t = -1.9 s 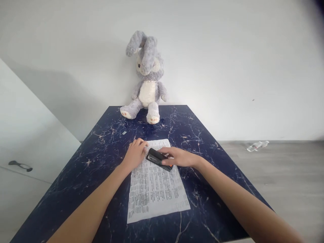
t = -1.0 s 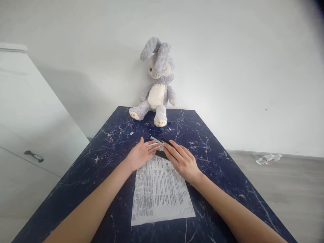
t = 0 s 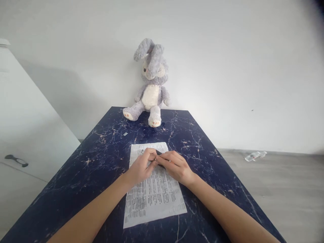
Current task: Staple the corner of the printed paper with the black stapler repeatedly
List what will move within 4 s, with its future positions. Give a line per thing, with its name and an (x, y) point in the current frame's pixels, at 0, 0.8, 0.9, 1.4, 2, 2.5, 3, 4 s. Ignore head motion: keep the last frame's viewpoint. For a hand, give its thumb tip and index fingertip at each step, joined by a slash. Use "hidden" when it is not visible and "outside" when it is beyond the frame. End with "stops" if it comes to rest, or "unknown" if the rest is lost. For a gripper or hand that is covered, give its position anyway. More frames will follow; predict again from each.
small strip of staples: (125, 134) (129, 140) (129, 140) (138, 139) hidden hidden hidden hidden
left hand: (159, 162)/(158, 158) (128, 141)/(130, 141) (127, 141)/(130, 140) (141, 141)/(141, 137) (152, 157)/(153, 156) stops
right hand: (164, 163)/(157, 158) (197, 133)/(194, 139) (194, 134)/(191, 141) (176, 143)/(173, 144) (161, 162)/(158, 154) (161, 162)/(158, 155) (163, 160)/(161, 154) (163, 160)/(161, 154)

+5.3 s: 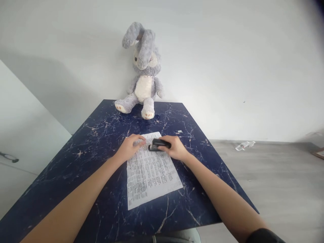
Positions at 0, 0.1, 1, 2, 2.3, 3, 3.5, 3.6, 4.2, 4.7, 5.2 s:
black stapler: (159, 145) (168, 136) (173, 140) (171, 141) (171, 142) (175, 133) (156, 147) (161, 147) (182, 152) stops
printed paper sheet: (151, 169) (151, 169) (149, 167) (145, 170) (145, 171) (148, 172) (153, 174) (159, 174) (178, 173) (111, 184) (148, 179)
left hand: (145, 145)/(146, 141) (144, 145)/(144, 137) (143, 146)/(146, 140) (143, 149)/(146, 142) (143, 149)/(146, 142) (143, 149)/(146, 143) (132, 138)/(136, 136) (132, 138)/(136, 136) (120, 134)/(124, 130) (79, 136)/(77, 131) (122, 138)/(127, 132)
right hand: (159, 148)/(157, 142) (167, 138)/(167, 133) (170, 142)/(166, 136) (168, 141)/(163, 137) (167, 142)/(162, 138) (176, 134)/(173, 125) (157, 149)/(151, 139) (163, 150)/(158, 140) (172, 138)/(170, 131) (115, 140)/(114, 133) (148, 139)/(146, 132)

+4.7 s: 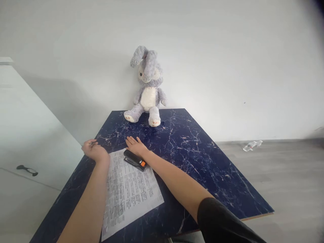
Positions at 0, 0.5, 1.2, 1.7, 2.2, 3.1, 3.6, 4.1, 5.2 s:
black stapler: (135, 160) (135, 160) (173, 158) (169, 160) (167, 152) (168, 156) (164, 155) (168, 158) (168, 158)
printed paper sheet: (129, 189) (162, 183) (167, 181) stops
left hand: (97, 145)/(95, 141) (135, 145)/(139, 140) (150, 145)/(154, 145) (149, 141)/(152, 144) (145, 138)/(151, 139) (157, 150)/(157, 149) (162, 161)/(164, 159) (131, 143)/(132, 137) (145, 141)/(146, 142)
right hand: (127, 148)/(126, 141) (158, 145)/(155, 138) (181, 164)/(169, 151) (181, 169)/(168, 159) (174, 156)/(161, 147) (168, 161)/(165, 149) (168, 160)/(164, 159) (190, 140)/(191, 141) (185, 142)/(184, 142)

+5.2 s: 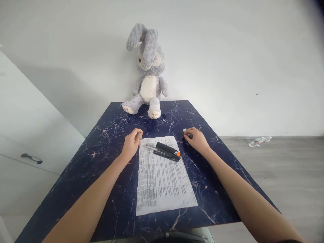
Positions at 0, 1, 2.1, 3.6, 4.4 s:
left hand: (141, 134)/(143, 134) (153, 145)/(154, 141) (154, 148)/(155, 149) (150, 140)/(152, 138) (156, 151)/(156, 150)
right hand: (186, 135)/(184, 136) (173, 144)/(170, 143) (171, 153)/(164, 143) stops

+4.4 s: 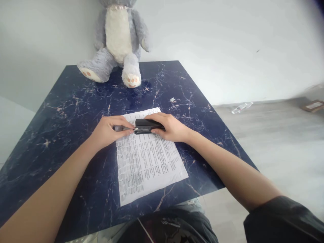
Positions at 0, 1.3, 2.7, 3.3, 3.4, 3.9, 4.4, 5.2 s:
black stapler: (149, 126) (151, 125) (182, 123) (181, 135) (180, 135) (180, 135) (174, 138) (199, 130)
printed paper sheet: (147, 155) (147, 155) (140, 148) (139, 141) (139, 141) (139, 141) (140, 144) (143, 149)
left hand: (134, 131)/(134, 129) (131, 133)/(134, 130) (122, 120)/(128, 111) (118, 115)/(122, 108) (118, 115)/(121, 108) (118, 115)/(122, 108) (120, 116)/(125, 109) (124, 120)/(131, 116)
right hand: (155, 130)/(145, 121) (155, 128)/(147, 119) (186, 127)/(180, 121) (181, 143)/(174, 135) (179, 141)/(172, 134) (176, 144)/(171, 136) (164, 160)/(159, 137) (188, 138)/(192, 134)

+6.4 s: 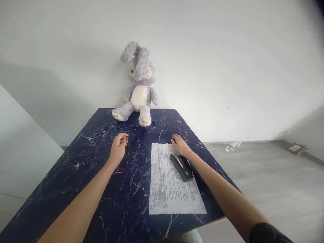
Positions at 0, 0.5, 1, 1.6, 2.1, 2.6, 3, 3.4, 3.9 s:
black stapler: (181, 167) (177, 167) (174, 176) (176, 171) (155, 180) (155, 180) (155, 180) (155, 180) (157, 162)
printed paper sheet: (173, 178) (173, 178) (173, 178) (176, 175) (166, 175) (121, 186) (153, 180) (154, 177) (154, 177)
left hand: (126, 139)/(128, 136) (126, 140)/(128, 137) (126, 141)/(129, 138) (127, 142)/(129, 138) (112, 137)/(115, 136) (86, 140)/(86, 139) (138, 151)/(143, 148) (144, 154)/(149, 154) (142, 150)/(148, 152)
right hand: (172, 139)/(171, 137) (172, 161)/(179, 161) (165, 179)/(173, 168) (173, 179)/(174, 168) (153, 143)/(155, 136) (115, 147)/(115, 138) (147, 145)/(146, 138) (147, 165)/(150, 163) (154, 163)/(154, 162)

